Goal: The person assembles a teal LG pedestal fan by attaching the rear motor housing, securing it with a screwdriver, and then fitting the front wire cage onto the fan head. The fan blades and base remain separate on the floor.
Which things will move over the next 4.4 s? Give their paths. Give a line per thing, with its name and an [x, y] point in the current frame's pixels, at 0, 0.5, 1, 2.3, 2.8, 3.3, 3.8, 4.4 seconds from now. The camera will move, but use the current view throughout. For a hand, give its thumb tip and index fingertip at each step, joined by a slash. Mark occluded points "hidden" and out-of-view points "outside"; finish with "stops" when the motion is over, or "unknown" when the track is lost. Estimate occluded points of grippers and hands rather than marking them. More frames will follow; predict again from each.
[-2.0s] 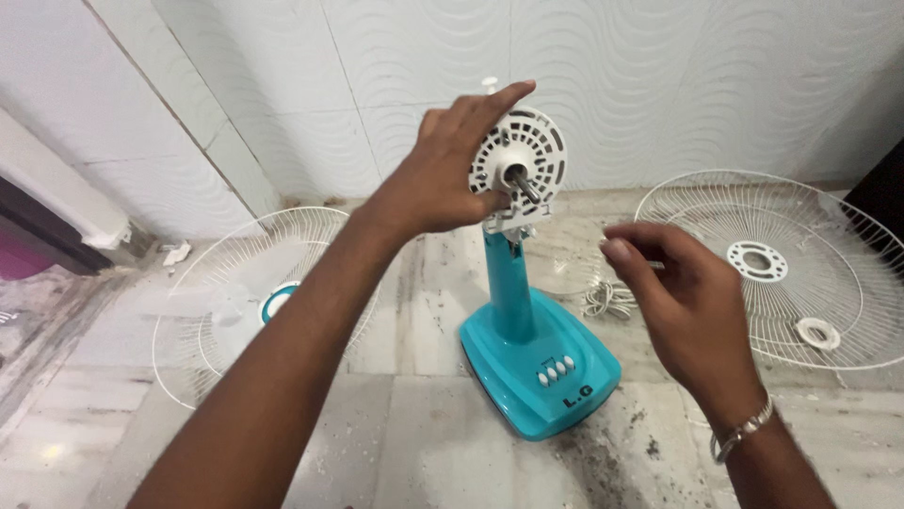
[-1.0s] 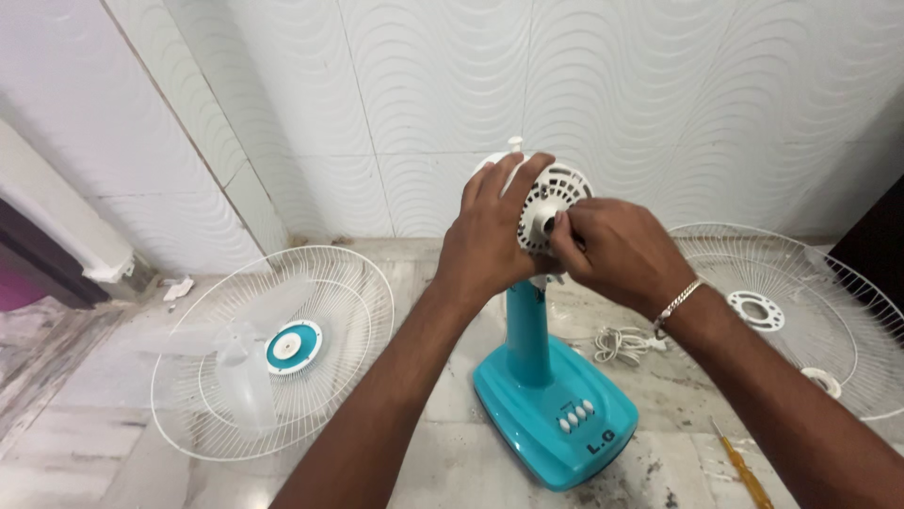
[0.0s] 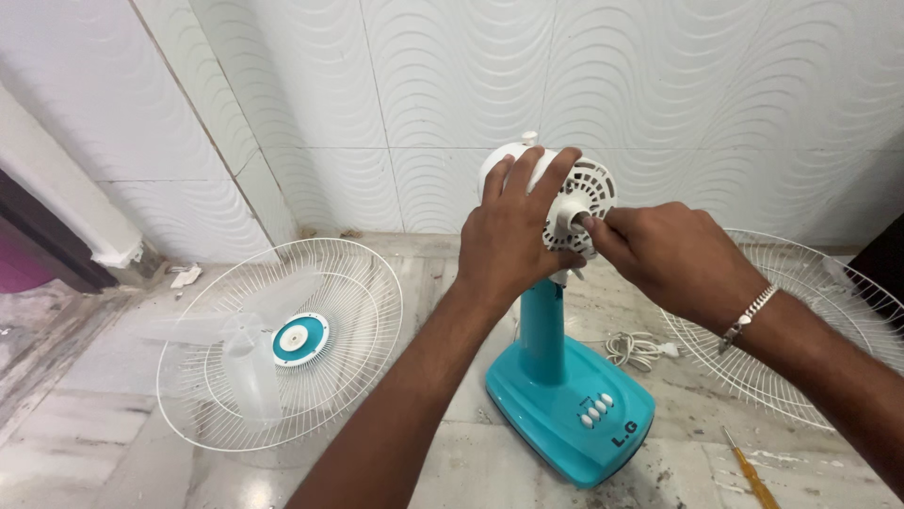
teal fan stand with white motor head: [542, 322] [543, 319] [551, 320] [567, 318] [576, 317] [572, 318] stops
right hand: [588, 230]/[621, 260] [588, 241]/[614, 270] [602, 236]/[624, 291] [705, 419]/[707, 412] [757, 474]/[757, 463] [704, 436]/[703, 424] [696, 408]/[702, 400] [668, 357]/[659, 333]

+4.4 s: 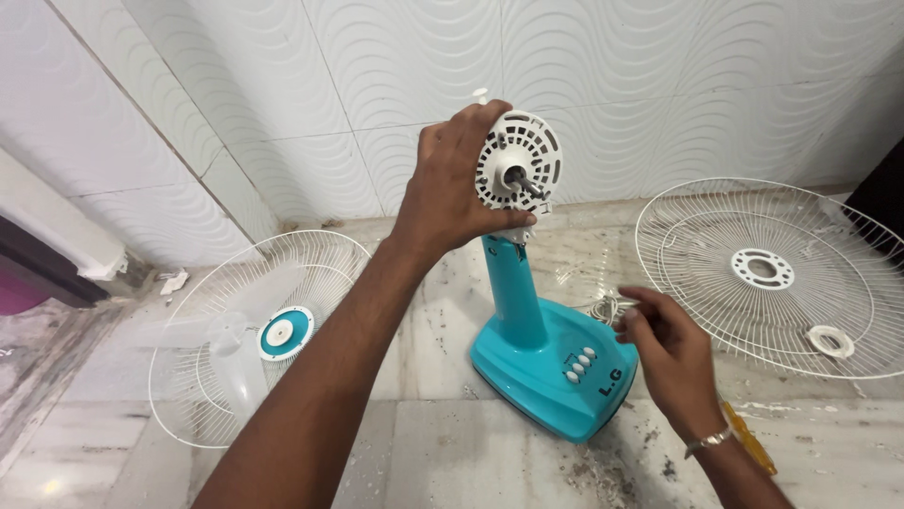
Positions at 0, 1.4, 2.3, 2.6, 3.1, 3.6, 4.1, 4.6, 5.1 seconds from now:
right hand: [630, 315]/[622, 293] [605, 169]/[564, 196] [530, 176]/[550, 208] [535, 176]/[557, 211] [532, 172]/[557, 214] [594, 271]/[582, 259] [602, 300]/[609, 311] [561, 218]/[564, 204] [529, 203]/[529, 189]

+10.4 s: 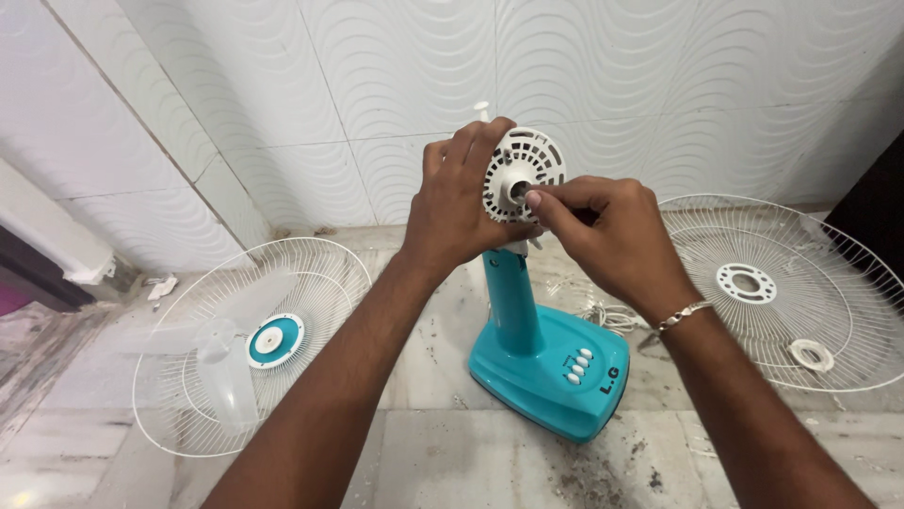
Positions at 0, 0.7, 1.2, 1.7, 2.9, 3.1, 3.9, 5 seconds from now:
yellow-handled screwdriver: hidden [722, 440] [722, 440] [722, 440] [571, 240] [558, 237] [545, 233] [546, 233]
right hand: [532, 202]/[536, 200] [540, 205]/[537, 203] [592, 204]/[566, 205] [700, 444]/[740, 429] [577, 257]/[581, 228] [565, 254]/[569, 224] [550, 251]/[554, 228] [554, 248]/[558, 232]

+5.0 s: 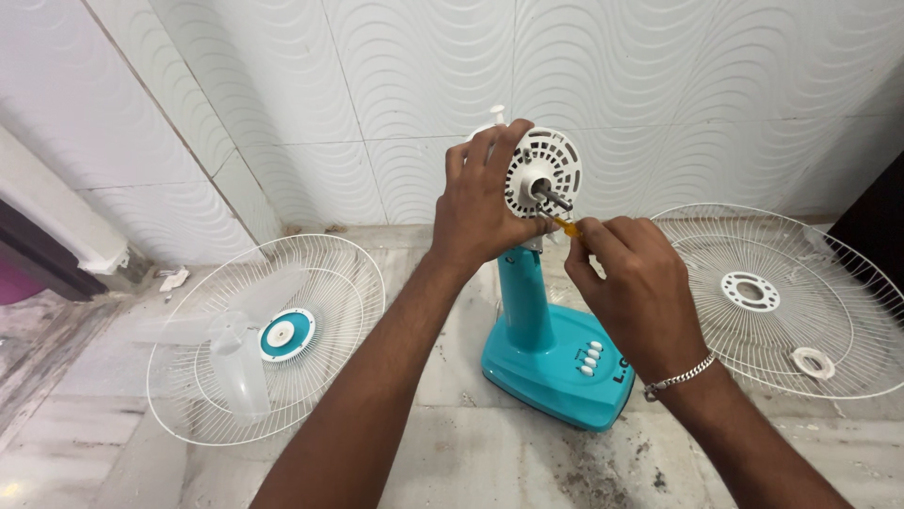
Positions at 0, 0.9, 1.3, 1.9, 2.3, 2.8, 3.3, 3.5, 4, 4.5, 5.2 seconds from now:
yellow-handled screwdriver: [573, 232] [575, 232] [575, 233] [583, 236] [579, 236] [577, 236] [579, 237] [580, 236] [577, 234] [593, 227] [588, 239]
right hand: [576, 248]/[581, 232] [575, 247]/[581, 233] [571, 244]/[584, 246] [564, 237]/[596, 249] [571, 248]/[595, 237] [563, 242]/[588, 241] [570, 245]/[592, 232] [573, 249]/[598, 243] [580, 239]/[598, 253] [589, 242]/[610, 227] [576, 247]/[605, 243]

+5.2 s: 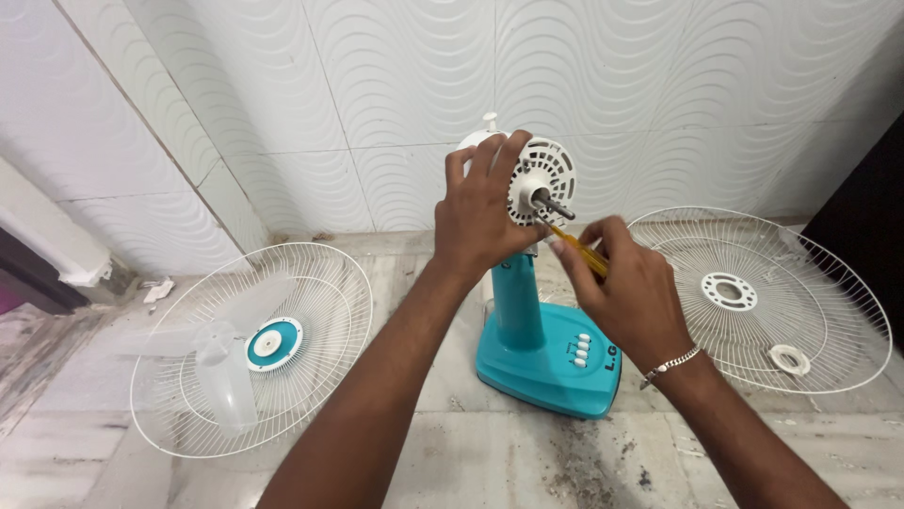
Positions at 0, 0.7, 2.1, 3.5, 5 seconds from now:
left hand: [541, 237]/[526, 135] [554, 238]/[545, 135] [554, 239]/[553, 141] [558, 237]/[557, 142] [559, 240]/[560, 145]
right hand: [562, 251]/[590, 247] [583, 247]/[601, 262] [584, 243]/[579, 262] [573, 256]/[585, 265] [580, 259]/[597, 253]

